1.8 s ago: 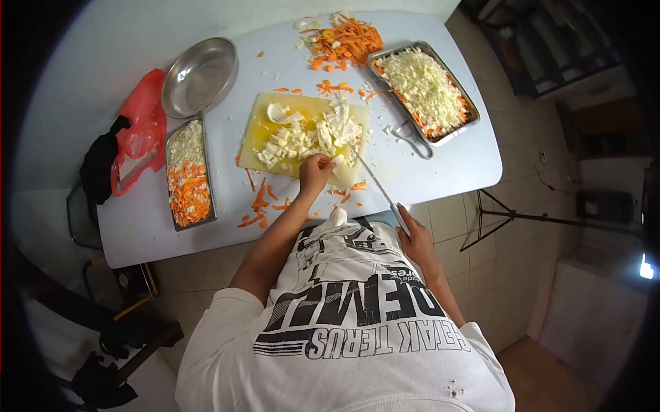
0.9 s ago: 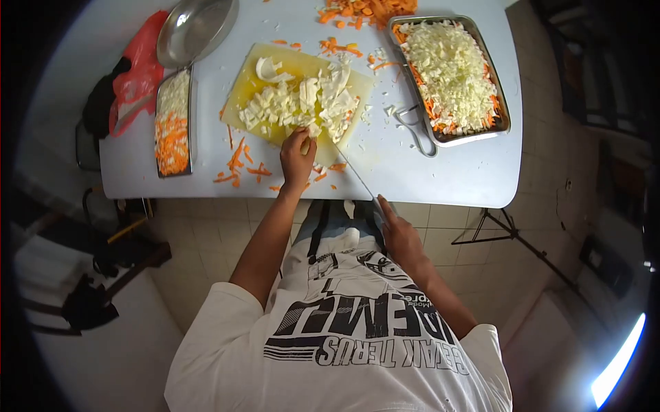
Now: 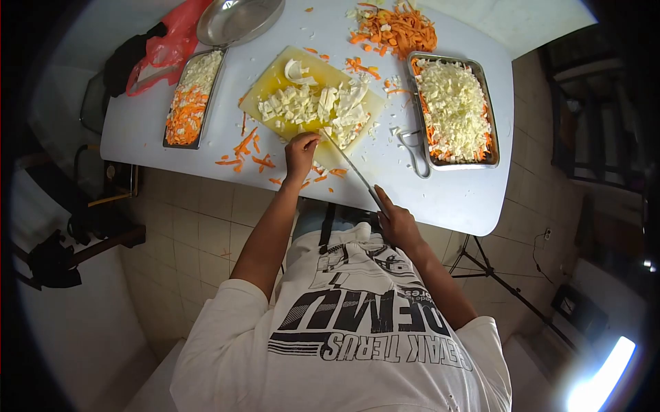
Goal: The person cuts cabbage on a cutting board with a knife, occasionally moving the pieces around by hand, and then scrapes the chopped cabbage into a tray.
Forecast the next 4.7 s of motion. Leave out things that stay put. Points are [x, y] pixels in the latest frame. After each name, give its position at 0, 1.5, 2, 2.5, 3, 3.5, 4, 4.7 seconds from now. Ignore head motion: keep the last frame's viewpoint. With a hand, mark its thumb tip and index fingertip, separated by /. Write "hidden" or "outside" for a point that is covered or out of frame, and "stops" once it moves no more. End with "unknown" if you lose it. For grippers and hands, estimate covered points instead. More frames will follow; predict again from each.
long kitchen knife: [355, 171] [358, 125] [327, 149] [329, 144] [329, 142] [328, 121] [324, 144] [326, 141]
left hand: [317, 139]/[317, 135] [314, 110]/[322, 99] [315, 117]/[316, 113] stops
right hand: [381, 216]/[379, 186] [344, 180]/[359, 164] [327, 190]/[333, 160] [333, 187]/[334, 151] [330, 184]/[335, 151] [324, 157]/[333, 132] [325, 185]/[332, 154] [322, 182]/[332, 156]

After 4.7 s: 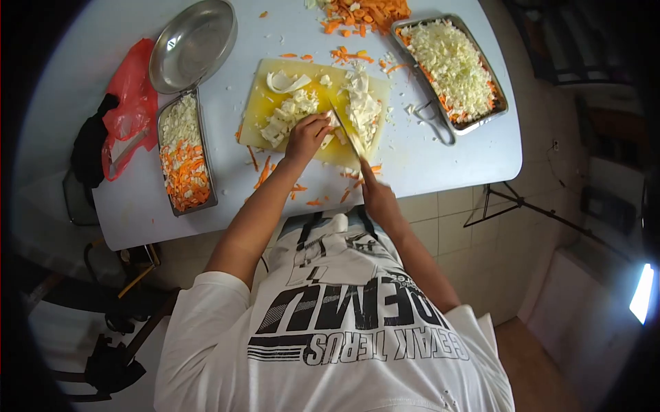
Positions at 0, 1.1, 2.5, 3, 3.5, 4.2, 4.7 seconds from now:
long kitchen knife: [353, 145] [365, 149] [344, 122] [344, 126] [349, 124] [359, 113] [348, 128]
pale cabbage pieces: [324, 113] [339, 111] [326, 110] [327, 110] [339, 107] [327, 109] [323, 109]
left hand: [330, 129]/[330, 122] [346, 69]/[341, 47] [330, 126]/[329, 119] [328, 119]/[328, 114] [350, 88]/[350, 67] [323, 126]/[326, 111] [325, 123]/[328, 114]
right hand: [365, 187]/[365, 159] [376, 187]/[374, 160] [367, 158]/[357, 124] [357, 167]/[350, 129] [355, 166]/[354, 132] [367, 146]/[371, 117] [362, 169]/[361, 133]

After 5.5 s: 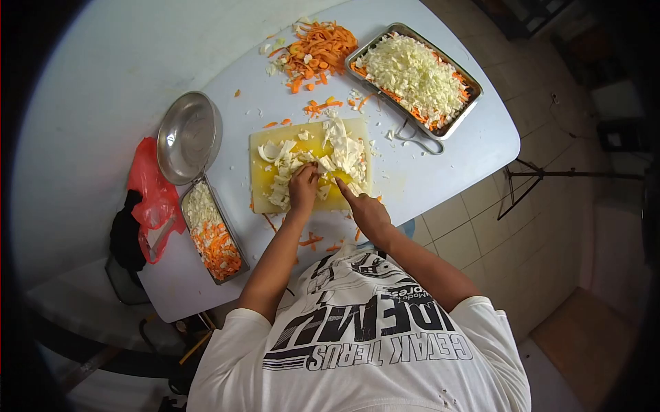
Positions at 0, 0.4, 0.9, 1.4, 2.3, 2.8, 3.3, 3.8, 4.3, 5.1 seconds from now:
long kitchen knife: [333, 174] [336, 172] [335, 170] [342, 193] [336, 190] [337, 192] [339, 189] [339, 191] [340, 189] [376, 198]
left hand: [316, 175]/[315, 167] [320, 138]/[306, 121] [321, 139]/[306, 121] [313, 177]/[306, 163] [315, 175]/[312, 165] [316, 175]/[312, 167] [316, 145]/[300, 127] [323, 145]/[306, 127] [317, 188]/[311, 177] [348, 199]/[334, 189]
right hand: [358, 211]/[341, 178] [361, 208]/[345, 176] [355, 205]/[344, 175] [352, 214]/[343, 170] [357, 223]/[351, 196] [355, 226]/[349, 198] [358, 229]/[350, 199] [355, 222]/[349, 197] [366, 224]/[357, 197] [406, 235]/[398, 212]

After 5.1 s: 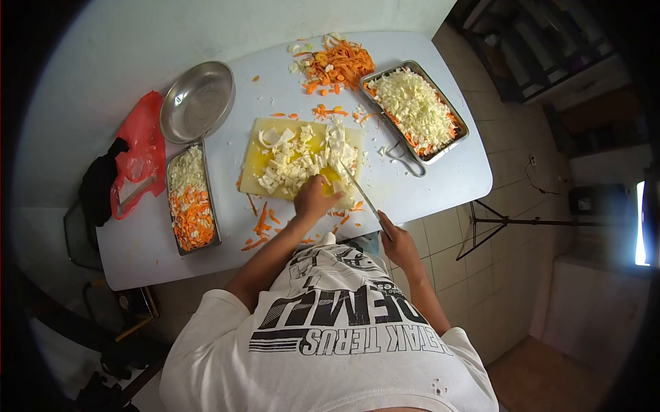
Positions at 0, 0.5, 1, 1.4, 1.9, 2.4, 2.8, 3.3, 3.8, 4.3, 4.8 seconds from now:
long kitchen knife: [364, 196] [363, 202] [348, 196] [344, 200] [345, 200] [340, 187] [335, 189] [341, 192] [334, 181] [367, 162] [365, 166]
left hand: [336, 194]/[325, 183] [328, 194]/[330, 184] [325, 191]/[326, 183] [325, 189]/[323, 184] [322, 189]/[321, 183] [321, 187]/[320, 184] [322, 187]/[320, 182] [320, 186]/[319, 182] [319, 185]/[318, 181] [330, 126]/[311, 117] [333, 120]/[317, 108]
right hand: [383, 235]/[381, 211] [387, 233]/[378, 208] [364, 224]/[358, 198] [363, 232]/[355, 206] [366, 237]/[360, 209] [358, 220]/[353, 192] [351, 220]/[345, 194] [361, 224]/[353, 196] [353, 210]/[347, 184] [392, 184]/[395, 178] [387, 185]/[389, 180]

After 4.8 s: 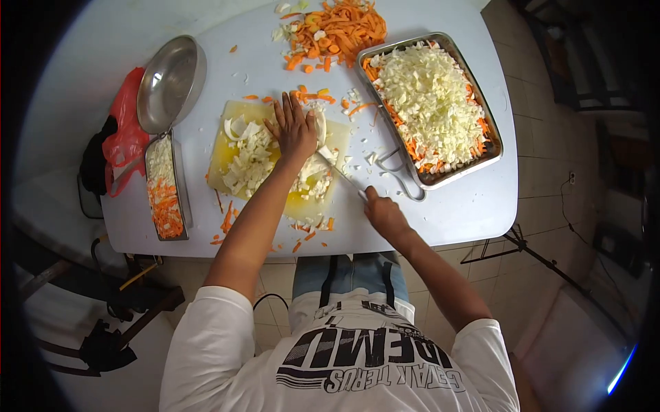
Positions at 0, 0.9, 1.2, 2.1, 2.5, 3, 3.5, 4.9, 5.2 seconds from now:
long kitchen knife: [344, 177] [320, 178] [326, 186] [327, 168] [338, 161] [336, 163] [326, 169] [319, 174] [313, 181]
left hand: [310, 111]/[291, 93] [321, 122]/[323, 107] [302, 119]/[299, 116] [312, 90]/[299, 72] [318, 93]/[306, 71] [318, 94]/[308, 70] [315, 99]/[309, 76] [316, 112]/[318, 88] [317, 112]/[316, 87]
right hand: [367, 207]/[372, 200] [333, 208]/[342, 203] [346, 221]/[356, 218] [342, 202]/[351, 197] [356, 194]/[363, 192] [353, 195]/[361, 191] [345, 204]/[351, 200] [339, 200]/[343, 195] [332, 211]/[335, 207]

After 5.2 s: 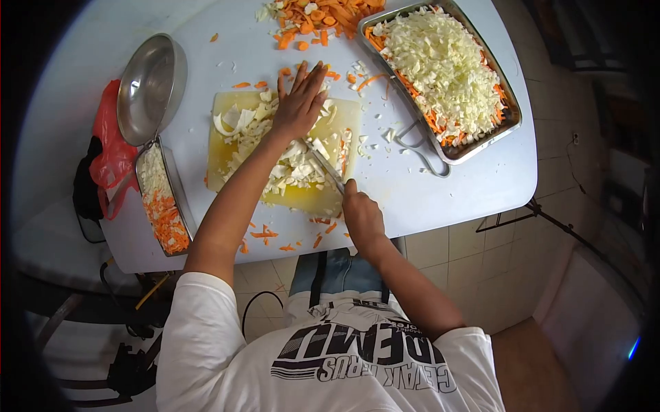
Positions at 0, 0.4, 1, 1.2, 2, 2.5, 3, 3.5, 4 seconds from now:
right hand: [352, 199]/[355, 194] [363, 187]/[368, 183] [357, 195]/[361, 192] [354, 196]/[358, 192] [355, 194]/[358, 192] [356, 189]/[364, 183] [347, 199]/[350, 197] [361, 191]/[363, 189] [347, 204]/[356, 198]

